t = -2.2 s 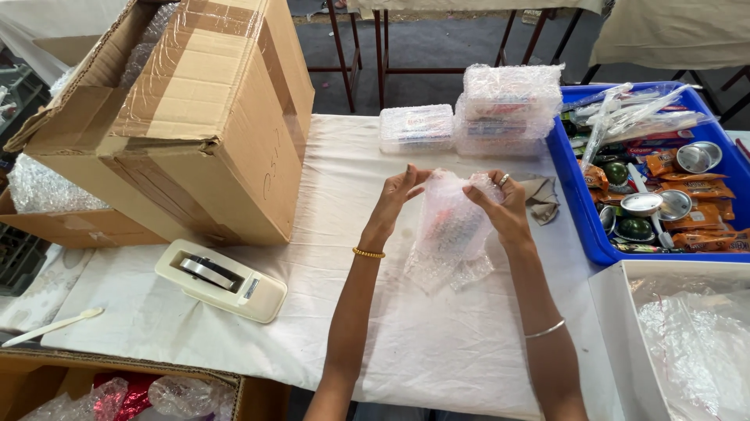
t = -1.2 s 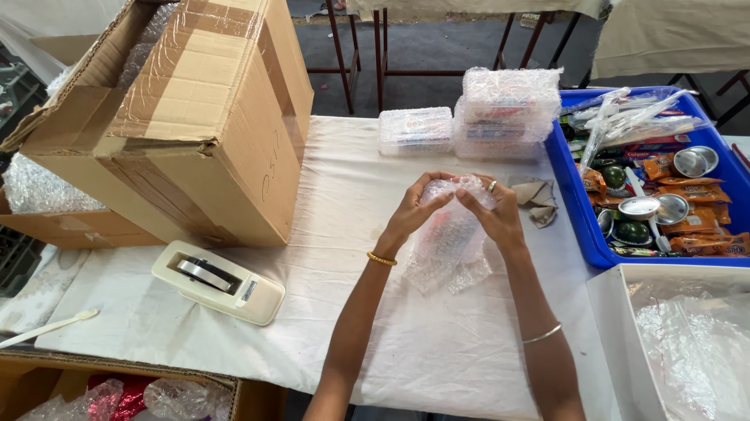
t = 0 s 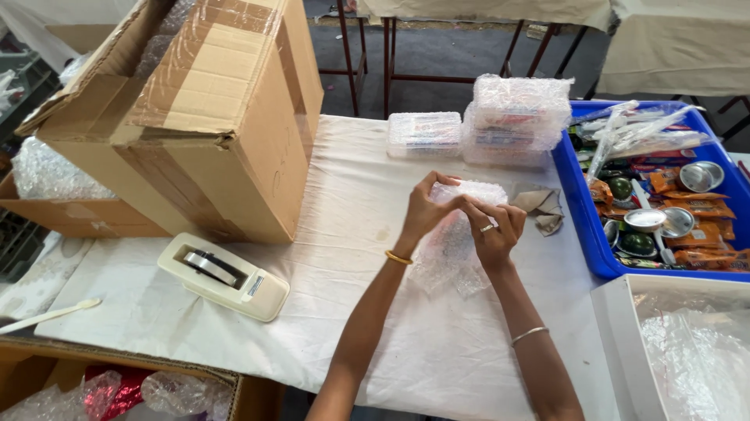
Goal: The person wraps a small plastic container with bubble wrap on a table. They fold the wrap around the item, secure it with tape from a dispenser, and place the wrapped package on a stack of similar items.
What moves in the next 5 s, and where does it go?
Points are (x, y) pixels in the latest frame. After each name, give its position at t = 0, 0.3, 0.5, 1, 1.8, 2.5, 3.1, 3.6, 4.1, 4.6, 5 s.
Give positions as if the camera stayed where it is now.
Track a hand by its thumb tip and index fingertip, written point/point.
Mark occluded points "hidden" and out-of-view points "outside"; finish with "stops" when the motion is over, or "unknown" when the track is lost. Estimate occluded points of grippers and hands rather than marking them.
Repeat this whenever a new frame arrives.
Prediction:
bubble-wrapped plastic container: (457, 228) (458, 222) (460, 219) (466, 214) (475, 214) (476, 215) (474, 213) (479, 212) stops
strip of clear tape: hidden hidden hidden hidden hidden (288, 264) (485, 204) (495, 198) (491, 202) (500, 207) hidden
left hand: (469, 198)/(457, 185) (475, 195)/(449, 187) (472, 193)/(446, 186) (479, 194)/(450, 182) (489, 196)/(460, 182) (489, 195)/(461, 182) (491, 201)/(464, 187) (492, 199)/(465, 186) (492, 204)/(466, 187) (500, 224)/(473, 195) (492, 221)/(470, 196)
right hand: (462, 207)/(465, 200) (472, 212)/(486, 215) (482, 210)/(489, 210) (379, 220)/(377, 226) (252, 254)/(268, 260) (290, 272)/(306, 277) (491, 202)/(485, 206) (505, 189)/(498, 203) (495, 194)/(497, 211) (506, 202)/(513, 212) (491, 215)/(499, 199)

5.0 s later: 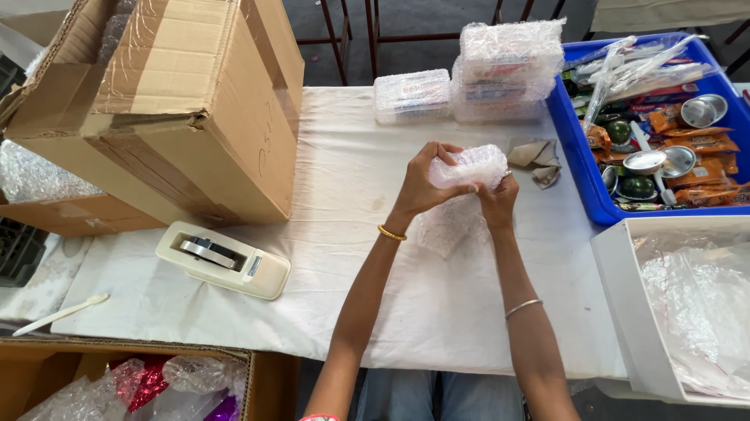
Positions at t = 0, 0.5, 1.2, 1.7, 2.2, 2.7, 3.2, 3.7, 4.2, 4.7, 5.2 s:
bubble-wrapped plastic container: (465, 184) (467, 193) (464, 184) (435, 154) (457, 168) (455, 159) (454, 170) (462, 172) (464, 174) (461, 172) (456, 174)
left hand: (474, 187)/(450, 164) (461, 161)/(449, 165) (473, 182)/(445, 156) (402, 148)/(374, 135) (448, 193)/(434, 147) (448, 179)/(429, 136) (437, 181)/(432, 142) (455, 173)/(446, 142) (450, 163)/(447, 145) (465, 181)/(451, 145) (455, 169)/(448, 148)
right hand: (475, 181)/(483, 164) (472, 184)/(484, 164) (470, 187)/(479, 161) (472, 176)/(479, 151) (459, 177)/(480, 146) (485, 184)/(489, 142) (477, 179)/(481, 138) (470, 175)/(482, 140) (465, 174)/(480, 143) (465, 160)/(473, 153) (475, 159)/(488, 138)

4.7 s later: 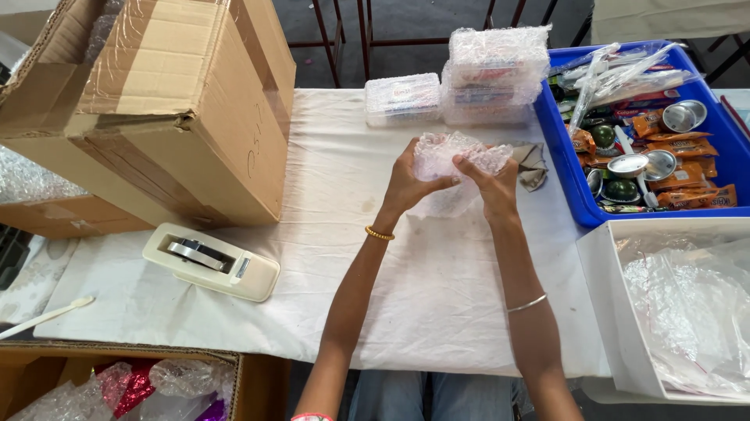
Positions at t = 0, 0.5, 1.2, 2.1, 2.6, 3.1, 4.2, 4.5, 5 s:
bubble-wrapped plastic container: (454, 171) (448, 173) (447, 175) (451, 180) (452, 181) (450, 186) (458, 180) (455, 178) (457, 185)
left hand: (457, 180)/(444, 144) (447, 168)/(441, 147) (446, 163)/(439, 145) (434, 162)/(438, 164) (457, 173)/(442, 165) (456, 181)/(451, 149) (463, 189)/(454, 155) (455, 169)/(447, 149) (460, 173)/(447, 159)
right hand: (457, 159)/(466, 152) (467, 158)/(481, 137) (461, 165)/(472, 146) (468, 156)/(471, 152) (462, 167)/(467, 149) (460, 166)/(463, 153) (460, 171)/(492, 133) (485, 169)/(486, 134) (465, 180)/(464, 160)

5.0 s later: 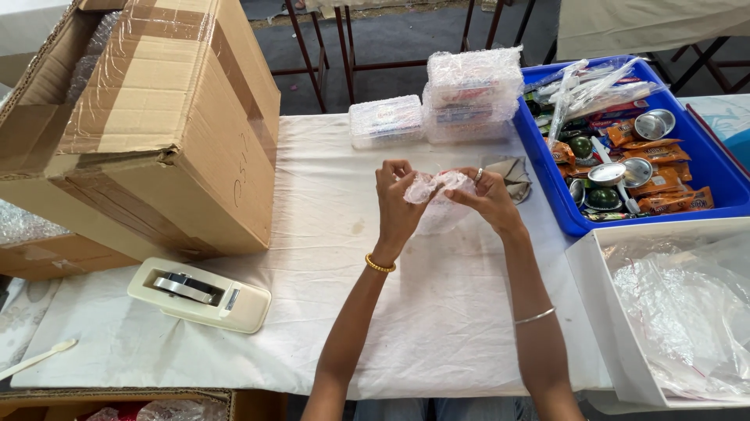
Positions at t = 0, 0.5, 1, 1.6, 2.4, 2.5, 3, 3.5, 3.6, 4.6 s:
bubble-wrapped plastic container: (439, 199) (447, 199) (441, 199) (430, 197) (430, 192) (428, 192) (435, 187) (438, 185) (438, 184) (427, 189)
left hand: (441, 188)/(427, 175) (451, 193)/(432, 159) (441, 190)/(427, 172) (443, 206)/(435, 167) (430, 192)/(432, 165) (428, 190)/(432, 165) (433, 182)/(436, 161) (437, 179)/(440, 158) (436, 179)/(439, 157) (424, 179)/(423, 156)
right hand: (447, 194)/(444, 175) (446, 203)/(440, 179) (442, 203)/(440, 173) (441, 183)/(439, 176) (443, 184)/(431, 176) (437, 183)/(432, 178) (192, 314)/(218, 293) (210, 295)/(234, 296) (212, 301)/(236, 297) (321, 252)/(320, 256)

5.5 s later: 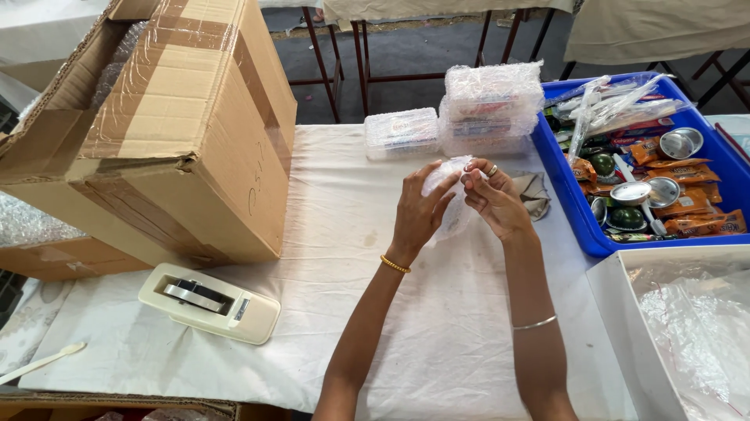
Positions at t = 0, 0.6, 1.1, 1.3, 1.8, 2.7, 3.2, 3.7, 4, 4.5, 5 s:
strip of clear tape: (464, 174) (473, 178) (475, 188) (473, 188) (470, 190) (456, 189) hidden hidden hidden hidden hidden
left hand: (454, 194)/(457, 172) (460, 201)/(470, 185) (461, 203)/(472, 186) (460, 204)/(470, 187) (462, 206)/(471, 182) (450, 199)/(451, 173) (440, 199)/(440, 172) (446, 203)/(446, 178) (445, 206)/(443, 178) (448, 207)/(420, 153) (443, 213)/(429, 172)
right hand: (476, 173)/(471, 171) (483, 176)/(478, 181) (480, 189)/(483, 199) (478, 189)/(484, 201) (475, 191)/(485, 205) (455, 191)/(467, 197) (445, 195)/(486, 179) (450, 203)/(489, 147) (448, 207)/(465, 172) (448, 213)/(472, 173) (447, 214)/(471, 173)

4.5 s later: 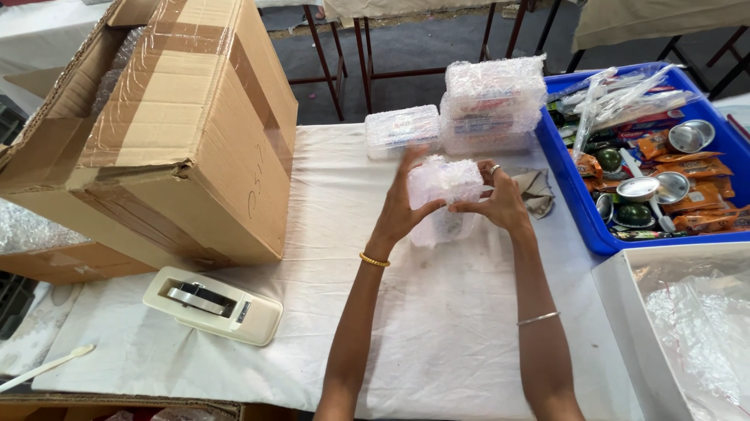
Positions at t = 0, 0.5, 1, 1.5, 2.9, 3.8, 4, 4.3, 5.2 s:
bubble-wrapped plastic container: (444, 198) (444, 195) (453, 191) (464, 181) (463, 178) (462, 179) (467, 181) (459, 187) (455, 190)
strip of clear tape: hidden hidden hidden hidden (268, 291) (285, 304) (320, 285) (483, 171) (462, 169)
left hand: (448, 203)/(420, 149) (443, 208)/(429, 168) (448, 196)/(446, 169) (460, 184)/(456, 159) (462, 182)/(458, 157) (460, 180)/(455, 157) (465, 183)/(460, 158) (459, 190)/(458, 165) (467, 199)/(473, 184)
right hand: (450, 208)/(473, 168) (448, 210)/(472, 168) (448, 207)/(473, 167) (261, 300)/(269, 282) (273, 301)/(284, 304) (293, 303)/(302, 305) (326, 270)/(325, 276) (507, 157)/(499, 164) (467, 166)/(473, 174)

